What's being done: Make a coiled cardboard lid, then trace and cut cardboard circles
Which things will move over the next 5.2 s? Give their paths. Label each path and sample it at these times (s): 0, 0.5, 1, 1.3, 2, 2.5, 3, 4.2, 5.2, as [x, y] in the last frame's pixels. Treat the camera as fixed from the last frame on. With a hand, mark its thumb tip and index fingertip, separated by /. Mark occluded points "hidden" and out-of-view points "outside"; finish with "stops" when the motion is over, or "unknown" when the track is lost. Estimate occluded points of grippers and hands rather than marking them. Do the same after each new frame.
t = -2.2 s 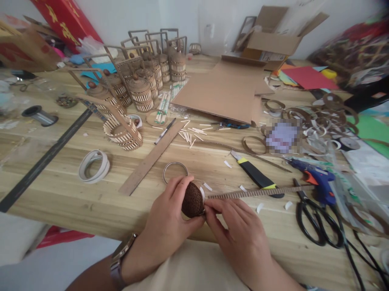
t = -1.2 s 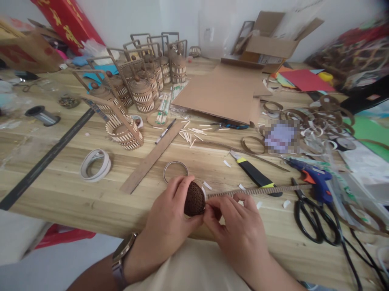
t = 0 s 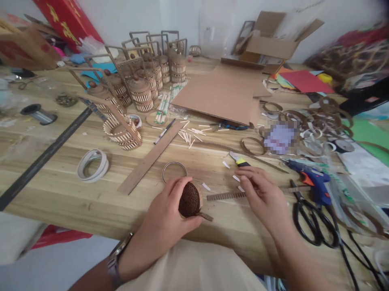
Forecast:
coiled cardboard disc: [190, 200] [190, 195] [182, 195] [181, 194] [184, 204] [184, 211] [185, 212] [180, 202] [176, 198]
long corrugated cardboard strip: [243, 154] [243, 154] [243, 154] [243, 154] [243, 154] [243, 154] [243, 154] [239, 150] [209, 169]
left hand: [188, 212]/[192, 180] [199, 203]/[192, 173] [191, 182]/[183, 174] [191, 182]/[182, 175] [197, 195]/[186, 184] [200, 209]/[186, 191] unknown
right hand: [240, 178]/[234, 176] [203, 200]/[201, 209] [205, 210]/[204, 219] [216, 213]/[204, 220] [216, 215]/[204, 222] [208, 211]/[210, 228] [199, 203]/[191, 192] [224, 151]/[221, 149] [207, 191]/[192, 182]

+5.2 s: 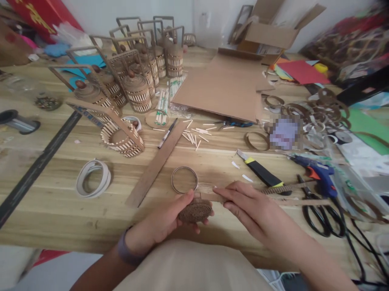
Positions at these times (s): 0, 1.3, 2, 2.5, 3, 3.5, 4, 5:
coiled cardboard disc: [195, 212] [220, 228] [182, 252] [227, 201] [241, 237] [314, 250] [241, 142] [280, 138]
long corrugated cardboard strip: [261, 200] [264, 222] [248, 217] [303, 209] [388, 237] [357, 149] [272, 88] [385, 65]
open woven basket with handle: [122, 137] [122, 137] [135, 138] [222, 165] [234, 185] [234, 185] [221, 175] [221, 177]
left hand: [197, 190]/[210, 207] [226, 219]/[233, 225] [198, 265]/[210, 231] [232, 215]/[232, 206] [248, 255]/[241, 253] [315, 285]/[324, 275] [214, 194]/[215, 184] [239, 145]/[234, 145]
right hand: [228, 201]/[210, 192] [222, 190]/[209, 182] [124, 106]/[134, 110] [248, 158]/[249, 161] outside [326, 257]/[320, 253] [248, 134]/[258, 145] [292, 133]/[309, 150]

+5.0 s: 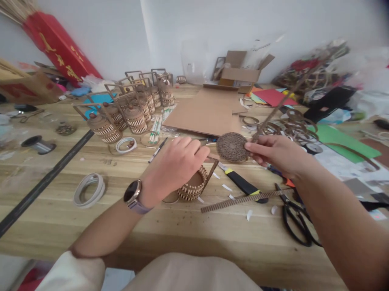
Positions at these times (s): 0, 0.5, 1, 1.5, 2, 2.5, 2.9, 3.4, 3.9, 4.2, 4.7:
coiled cardboard disc: [233, 147] [239, 182] [217, 196] [194, 204] [195, 206] [200, 212] [205, 214] [208, 216] [206, 220] [207, 232] [210, 211]
long corrugated cardboard strip: [286, 97] [293, 140] [245, 164] [230, 178] [207, 164] [225, 155] [246, 172] [253, 164] [258, 176] [256, 177] [260, 185]
open woven basket with handle: [192, 181] [194, 147] stops
left hand: [202, 153]/[200, 154] [204, 131]/[199, 131] [220, 225]/[221, 175] [199, 219]/[193, 187] [202, 223]/[194, 189] [204, 229]/[201, 190] [202, 227]/[205, 191] [209, 237]/[217, 193] [209, 236]/[212, 192] [209, 253]/[223, 207] [215, 240]/[207, 187]
right hand: [237, 143]/[254, 155] [249, 180]/[261, 193] [223, 188]/[236, 202] [213, 191]/[211, 204] [212, 217]/[204, 204] [220, 219]/[214, 214] [215, 215]/[215, 221] [218, 216]/[222, 233] [216, 224]/[219, 238] [218, 239]/[221, 251] [214, 217]/[218, 236]

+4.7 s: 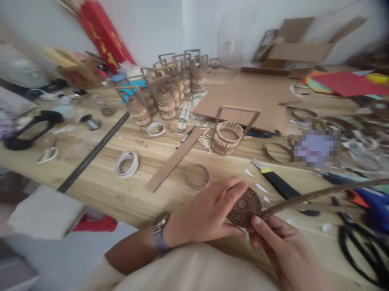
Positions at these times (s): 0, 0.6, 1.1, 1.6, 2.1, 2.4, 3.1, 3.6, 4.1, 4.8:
coiled cardboard disc: [244, 207] [228, 221] [228, 207] [224, 218] [228, 204] [223, 206] [223, 202] [222, 202] [217, 194] [183, 197]
long corrugated cardboard strip: [322, 192] [300, 183] [306, 188] [286, 182] [285, 185] [277, 187] [273, 185] [274, 187] [264, 196] [209, 187]
left hand: [248, 237]/[249, 181] [228, 236]/[248, 205] [232, 226]/[236, 181] [222, 232]/[238, 193] [224, 222]/[238, 179] [225, 219]/[235, 184] [224, 224]/[224, 171] [218, 209]/[224, 185] [216, 205]/[228, 184] [189, 206]/[189, 183]
right hand: [249, 215]/[250, 234] [238, 228]/[246, 247] [239, 213]/[243, 232] [234, 224]/[246, 246] [241, 208]/[250, 228] [233, 212]/[242, 233] [234, 204]/[245, 224] [232, 209]/[246, 229] [224, 204]/[235, 224] [205, 187]/[199, 186]

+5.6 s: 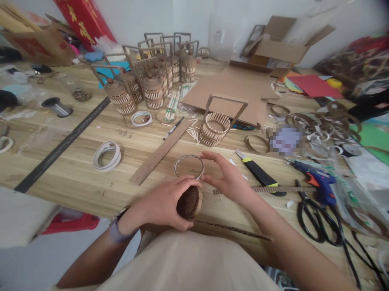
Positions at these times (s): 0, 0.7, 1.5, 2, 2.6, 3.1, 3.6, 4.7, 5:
coiled cardboard disc: [189, 202] [192, 199] [195, 203] [196, 211] [194, 194] [195, 195] [196, 199] [199, 198] [200, 199]
long corrugated cardboard strip: [234, 230] [234, 218] [241, 225] [234, 265] [233, 218] [237, 217] [240, 235] [254, 240] [254, 243]
thin tape roll: [189, 167] [188, 166] [190, 169] [197, 176] [192, 171] [196, 172] [192, 170] [191, 174] [191, 174]
small white tape piece: hidden hidden hidden hidden [207, 184] [206, 183] [204, 187] [208, 192] [209, 192]
left hand: [188, 222]/[201, 187] [191, 215]/[202, 184] [196, 225]/[205, 188] [201, 240]/[209, 192] [199, 214]/[205, 177] [199, 213]/[205, 177] [192, 209]/[206, 181] [195, 209]/[212, 183] [196, 208]/[212, 182]
right hand: [201, 174]/[201, 155] [219, 167]/[214, 161] [209, 171]/[209, 176] [217, 164]/[218, 168] [207, 187]/[208, 187] [205, 188]/[207, 188] [203, 192]/[203, 174] [215, 196]/[213, 202] [216, 195]/[214, 204]

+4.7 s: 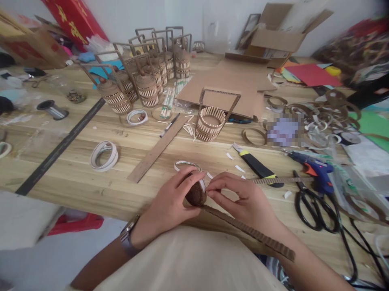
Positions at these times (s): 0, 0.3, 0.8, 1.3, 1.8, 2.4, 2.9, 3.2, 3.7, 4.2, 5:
coiled cardboard disc: [196, 192] [196, 193] [198, 193] [199, 195] [198, 194] [199, 194] [201, 194] [202, 197] [200, 194] [194, 189] [206, 203]
long corrugated cardboard strip: [249, 230] [250, 233] [249, 235] [253, 244] [254, 246] [253, 238] [256, 244] [258, 246] [256, 232] [244, 212] [225, 189]
small white tape piece: [202, 186] [204, 185] [206, 186] [206, 187] [207, 187] [207, 184] [209, 186] [219, 167] [222, 159] stops
left hand: [193, 203]/[208, 176] [193, 202]/[207, 176] [194, 204]/[208, 178] [195, 207]/[209, 178] [196, 207]/[209, 176] [195, 206]/[204, 169] [197, 208]/[206, 171] [196, 208]/[208, 171] [197, 208]/[202, 170] [197, 204]/[198, 169] [199, 213]/[216, 184]
right hand: [210, 189]/[208, 195] [211, 189]/[209, 197] [213, 188]/[210, 197] [215, 189]/[212, 198] [213, 189]/[211, 197] [216, 189]/[211, 193] [216, 189]/[213, 198] [227, 172]/[227, 177] [231, 161]/[227, 162] [247, 188]/[242, 182] [230, 174]/[232, 177]

